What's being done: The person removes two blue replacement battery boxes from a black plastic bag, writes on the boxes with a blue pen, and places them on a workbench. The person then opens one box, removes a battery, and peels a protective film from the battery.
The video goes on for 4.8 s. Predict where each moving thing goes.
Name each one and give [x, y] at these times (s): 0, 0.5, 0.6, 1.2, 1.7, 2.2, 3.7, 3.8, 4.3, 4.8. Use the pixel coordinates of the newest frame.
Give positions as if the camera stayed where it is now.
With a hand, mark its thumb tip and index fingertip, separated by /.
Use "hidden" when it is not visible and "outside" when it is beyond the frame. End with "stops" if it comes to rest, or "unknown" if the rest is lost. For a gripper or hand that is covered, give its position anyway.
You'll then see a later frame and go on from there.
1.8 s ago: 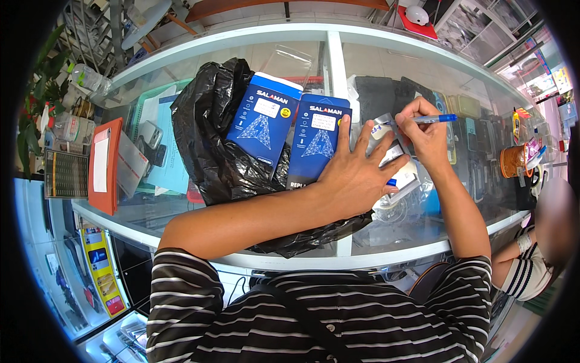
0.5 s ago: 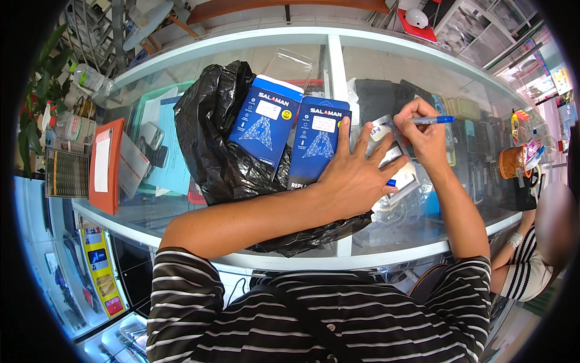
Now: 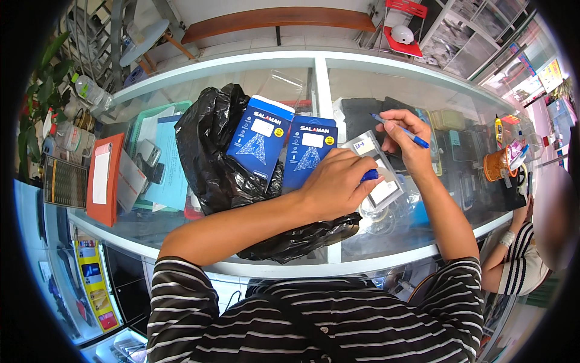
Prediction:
blue marker pen: [402, 132] [415, 122] [416, 123] [428, 146] [399, 169] [450, 139] [469, 170] stops
blue pen cap: [370, 175] [374, 181] [375, 185] [370, 176] [369, 185] [437, 171] [471, 188] stops
blue battery box with open white top: [259, 142] [259, 142] [259, 142] [259, 142] [259, 142] [259, 142] [259, 142] [259, 142] [261, 145] [222, 165]
left hand: [376, 185]/[372, 172] [383, 191]/[374, 178] [384, 194]/[374, 180] [380, 190]/[364, 174] [377, 199]/[363, 182] [378, 195]/[365, 183] [311, 128]/[304, 104] [322, 147]/[300, 122] [273, 160]/[235, 113] [238, 158]/[226, 155]
right hand: [387, 123]/[383, 117] [399, 122]/[405, 117] [400, 122]/[405, 118] [416, 142]/[414, 149] [382, 183]/[380, 177] [434, 125]/[434, 141] [292, 127]/[323, 110] [308, 116]/[330, 112] [350, 172]/[375, 133] [346, 127]/[356, 142]

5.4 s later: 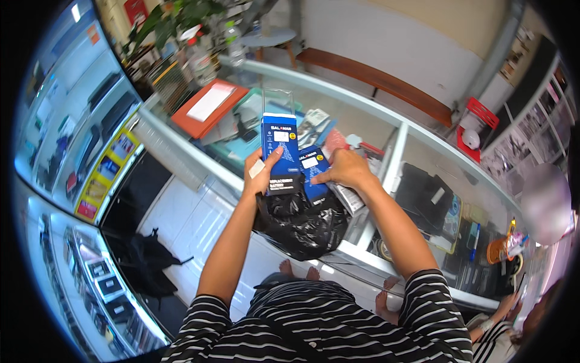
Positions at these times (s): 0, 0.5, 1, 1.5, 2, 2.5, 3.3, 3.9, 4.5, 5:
battery in clear plastic sleeve: [347, 194] hidden hidden hidden [126, 96] [155, 76] [198, 52] [199, 43] hidden hidden
blue battery box with open white top: [281, 152] [163, 222] [99, 217] [86, 170] [103, 120] [134, 79] [174, 33] [182, 34] [172, 54] [171, 68]
blue battery box: [316, 174] [197, 183] [105, 201] [85, 154] [117, 92] [143, 82] [185, 50] [190, 37] [175, 48] [177, 53]
black plastic bag: [302, 221] [166, 248] [86, 221] [80, 164] [102, 117] [130, 84] [173, 48] [186, 35] [181, 39] [179, 44]
left hand: [279, 149]/[280, 152] [175, 223]/[182, 212] [108, 216]/[116, 214] [90, 172]/[86, 169] [111, 127]/[114, 124] [137, 85]/[143, 84] [177, 40]/[184, 39] [181, 40]/[184, 41] [172, 62]/[173, 67] [171, 79]/[176, 83]
right hand: [316, 183]/[334, 168] [198, 181]/[192, 134] [114, 204]/[108, 197] [89, 154]/[86, 148] [122, 87]/[124, 84] [147, 81]/[155, 78] [191, 46]/[193, 48] [191, 38]/[192, 42] [179, 48]/[179, 51] [182, 51]/[181, 54]

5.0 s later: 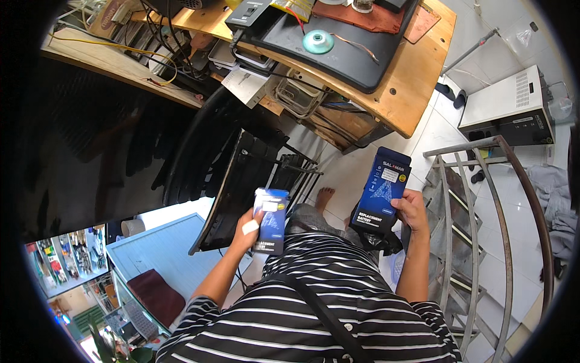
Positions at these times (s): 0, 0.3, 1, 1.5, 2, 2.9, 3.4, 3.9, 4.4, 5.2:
blue battery box with open white top: [270, 221] [235, 226] [284, 199] [202, 172] [272, 215] [453, 88] [446, 53] [422, 42] [426, 48] [405, 51]
blue battery box: [381, 193] [375, 202] [361, 214] [372, 222] [408, 207] [473, 81] [433, 52] [396, 57] [405, 32] [403, 47]
black plastic bag: [377, 240] [371, 249] [363, 259] [370, 267] [390, 253] [472, 119] [461, 60] [421, 52] [411, 47] [392, 41]
black folding chair: [249, 186] [249, 186] [244, 198] [233, 167] [241, 168] hidden hidden hidden hidden hidden
left hand: [260, 210]/[263, 216] [218, 226]/[218, 224] [273, 206]/[262, 193] [198, 165]/[196, 162] [264, 213]/[267, 211] [456, 82]/[454, 87] [435, 42]/[442, 46] [420, 38]/[409, 36] [439, 42]/[409, 49] [396, 50]/[394, 39]
right hand: [393, 203]/[387, 197] [384, 215]/[380, 207] [368, 229]/[364, 219] [379, 237]/[376, 227] [412, 220]/[410, 211] [480, 87]/[476, 89] [437, 52]/[432, 52] [402, 55]/[395, 54] [410, 29]/[403, 27] [403, 43]/[392, 39]

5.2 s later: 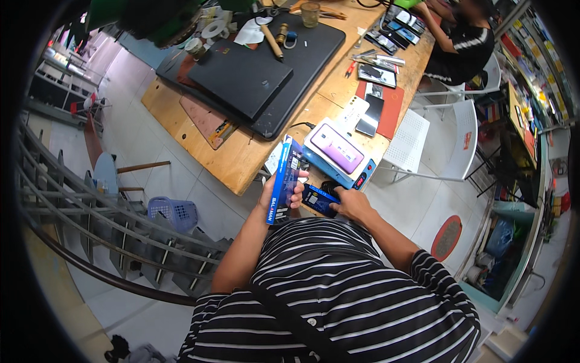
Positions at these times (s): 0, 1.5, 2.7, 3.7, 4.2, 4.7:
battery in clear plastic sleeve: hidden [388, 163] [393, 152] [190, 132] stops
blue battery box with open white top: [284, 181] [326, 154] [335, 149] stops
black plastic bag: [331, 189] [346, 198] stops
purple phone: [336, 147] [369, 119] [345, 124] stops
left hand: [276, 164]/[306, 174] [321, 173]/[340, 142] [332, 168]/[348, 140] [179, 138]/[174, 134] [168, 175]/[177, 170] [242, 214]/[249, 218]
right hand: [332, 205]/[340, 193] [367, 141]/[381, 132] [396, 116]/[396, 128] [351, 197]/[353, 196] [337, 212]/[342, 200] [341, 184]/[347, 178]

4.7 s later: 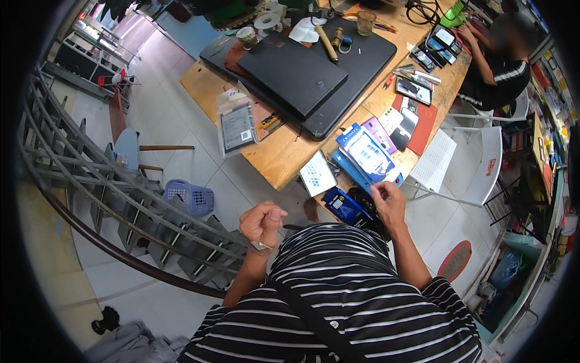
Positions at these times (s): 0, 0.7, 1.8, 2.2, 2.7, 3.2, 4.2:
blue battery box: [346, 208] [346, 208] [346, 208] [343, 205] [347, 214] [336, 186] [338, 190]
left hand: [274, 208]/[279, 213] [217, 169]/[220, 169] [245, 313]/[270, 294] [339, 224]/[340, 205] [334, 221]/[334, 205] [336, 197]/[336, 177] [314, 174]/[349, 178]
right hand: [369, 193]/[375, 188] [369, 184]/[381, 160] [368, 213]/[369, 210] [353, 218]/[358, 205] [360, 221]/[362, 212] [353, 203]/[350, 198] [361, 180]/[366, 160]

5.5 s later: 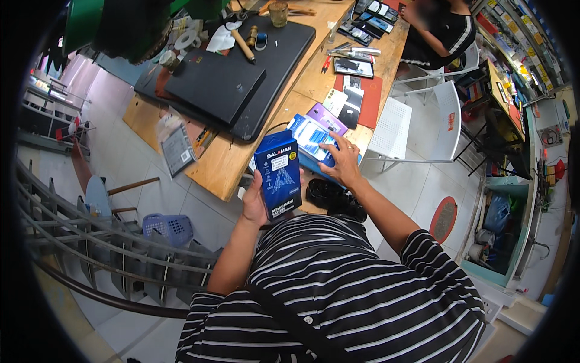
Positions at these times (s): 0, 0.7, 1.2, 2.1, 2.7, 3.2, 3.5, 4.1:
blue battery box: [279, 176] [292, 178] [332, 164] [330, 226] [272, 262] [290, 253] [296, 252] [305, 249]
left hand: [255, 170]/[289, 162] [298, 179]/[301, 170] [244, 231]/[246, 218] [215, 266]/[238, 275] [226, 237]/[244, 237] [237, 235]/[234, 258] [243, 233]/[237, 258] [255, 234]/[260, 242]
right hand: [322, 166]/[323, 145] [321, 164]/[325, 144] [360, 143]/[353, 135] [321, 200]/[318, 204] [240, 244]/[249, 238] [261, 234]/[270, 239] [279, 226]/[285, 239] [273, 225]/[284, 235]

